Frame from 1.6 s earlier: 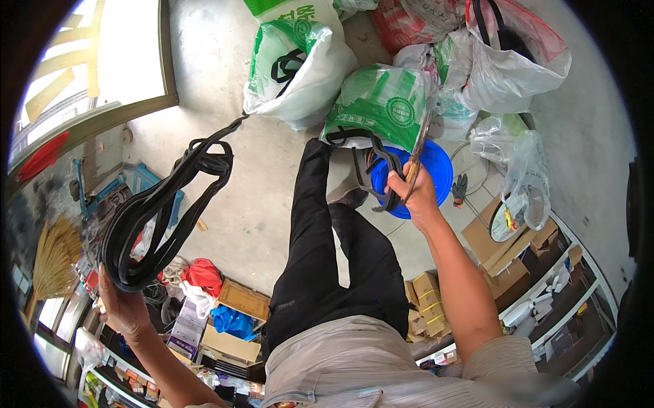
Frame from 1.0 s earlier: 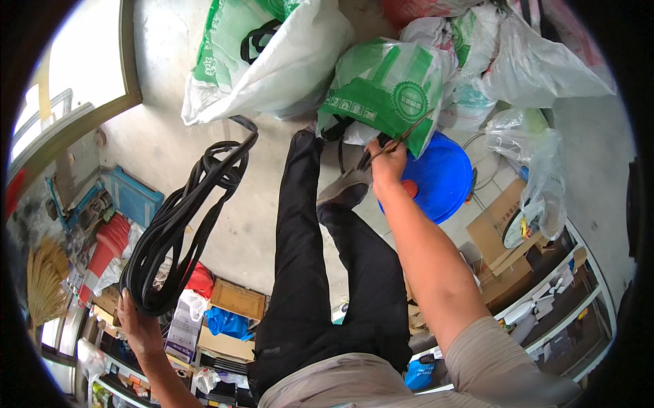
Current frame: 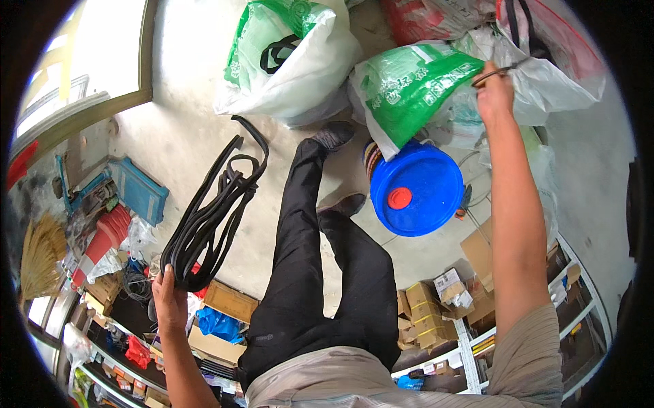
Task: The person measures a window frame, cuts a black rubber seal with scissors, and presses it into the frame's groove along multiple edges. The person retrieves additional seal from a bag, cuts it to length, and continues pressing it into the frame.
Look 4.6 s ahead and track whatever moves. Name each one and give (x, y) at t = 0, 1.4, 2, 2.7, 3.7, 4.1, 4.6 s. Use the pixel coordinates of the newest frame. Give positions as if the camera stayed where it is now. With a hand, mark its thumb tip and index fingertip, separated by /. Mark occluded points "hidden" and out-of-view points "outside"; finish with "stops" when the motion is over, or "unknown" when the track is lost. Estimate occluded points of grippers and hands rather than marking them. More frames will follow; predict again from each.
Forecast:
metal scissors: (498, 71) (347, 279) (44, 290) (17, 224) hidden hidden hidden
bundle of black rubber seal: (213, 216) (97, 328) (59, 313) (52, 270) (32, 193) hidden hidden
green and white woven bag: (411, 90) (353, 116) (353, 116) hidden hidden hidden hidden
left hand: (167, 267)/(176, 256) (79, 373)/(74, 359) unknown
right hand: (487, 62)/(485, 67) (329, 286)/(342, 292) (52, 301)/(45, 288) unknown

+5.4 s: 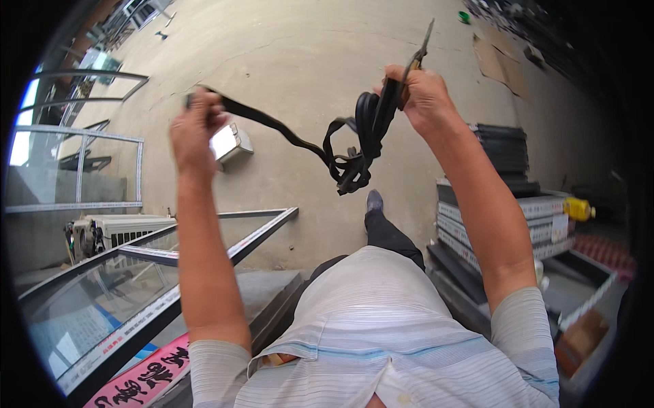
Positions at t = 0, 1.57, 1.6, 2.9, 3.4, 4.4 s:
metal scissors: (417, 59) (278, 33) (280, 38) (149, 182) (141, 223) (152, 232)
bundle of black rubber seal: (364, 138) (265, 160) stops
single black rubber seal strip: (261, 117) (201, 146) (200, 146) (177, 196) (185, 221) (223, 231)
left hand: (201, 92)/(215, 100) (185, 163)/(196, 165) (186, 161)/(198, 164) (209, 202)/(217, 199) (271, 208)/(277, 203) (269, 230)/(279, 229)
right hand: (386, 67)/(390, 74) (279, 38)/(285, 37) (282, 42)/(287, 42) (150, 190)/(153, 192) (147, 227)/(147, 225) (149, 232)/(150, 236)

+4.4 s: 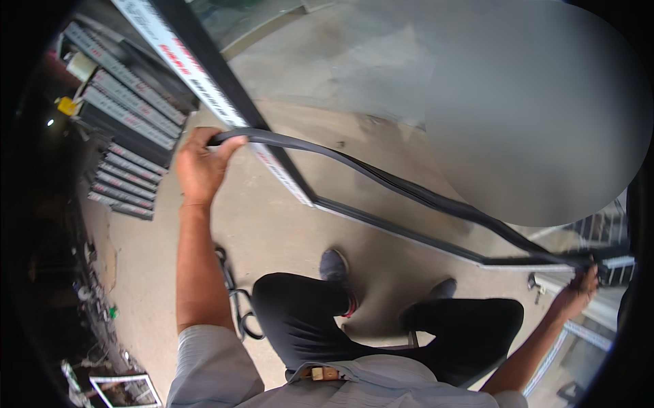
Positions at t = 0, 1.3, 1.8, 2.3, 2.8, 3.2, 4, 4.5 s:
metal scissors: (587, 269) (475, 295) (455, 303) (458, 301) (465, 309) (484, 317) (527, 368) (533, 373)
single black rubber seal strip: (399, 186) (447, 283) (435, 288) (446, 289) (459, 289) (483, 295) (514, 365) (522, 371)
left hand: (245, 141)/(223, 136) (444, 289)/(438, 287) (442, 282)/(440, 276) (455, 283)/(446, 278) (465, 293)/(456, 283) (490, 300)/(485, 295) (544, 361)/(536, 353) (548, 372)/(541, 364)
right hand: (593, 272)/(592, 262) (463, 313)/(457, 310) (454, 322)/(438, 320) (455, 319)/(446, 321) (461, 328)/(455, 323) (482, 333)/(468, 331) (519, 379)/(501, 382) (527, 383)/(508, 383)

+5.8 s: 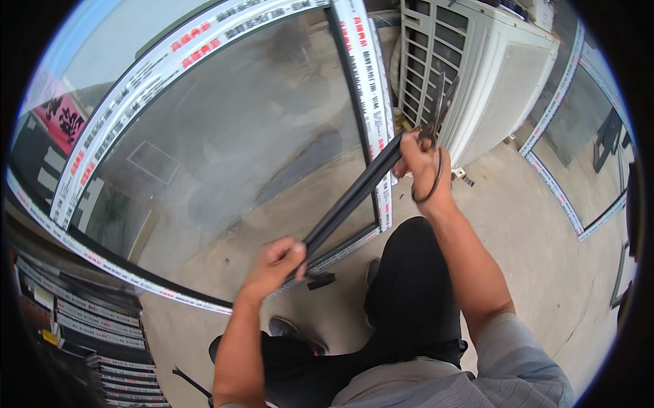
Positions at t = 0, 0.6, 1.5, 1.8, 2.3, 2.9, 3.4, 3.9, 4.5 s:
metal scissors: (434, 133) (374, 137) (403, 145) (401, 140) (400, 139) (362, 149) (299, 293) (291, 287) (290, 279)
single black rubber seal strip: (349, 202) (268, 226) (249, 238) (237, 243) (237, 242) (262, 258) (274, 268) (283, 267) (288, 266)
left hand: (306, 247)/(301, 263) (192, 309)/(187, 318) (172, 295)/(168, 301) (169, 293)/(166, 297) (168, 290)/(167, 292) (199, 293)/(201, 302) (247, 277)/(251, 289) (255, 269)/(258, 281) (262, 265)/(266, 278)
right hand: (405, 138)/(403, 150) (356, 133)/(358, 141) (388, 131)/(394, 137) (385, 126)/(390, 135) (386, 125)/(390, 134) (353, 146)/(364, 146) (291, 295)/(323, 302) (287, 289)/(315, 307) (283, 278)/(315, 297)

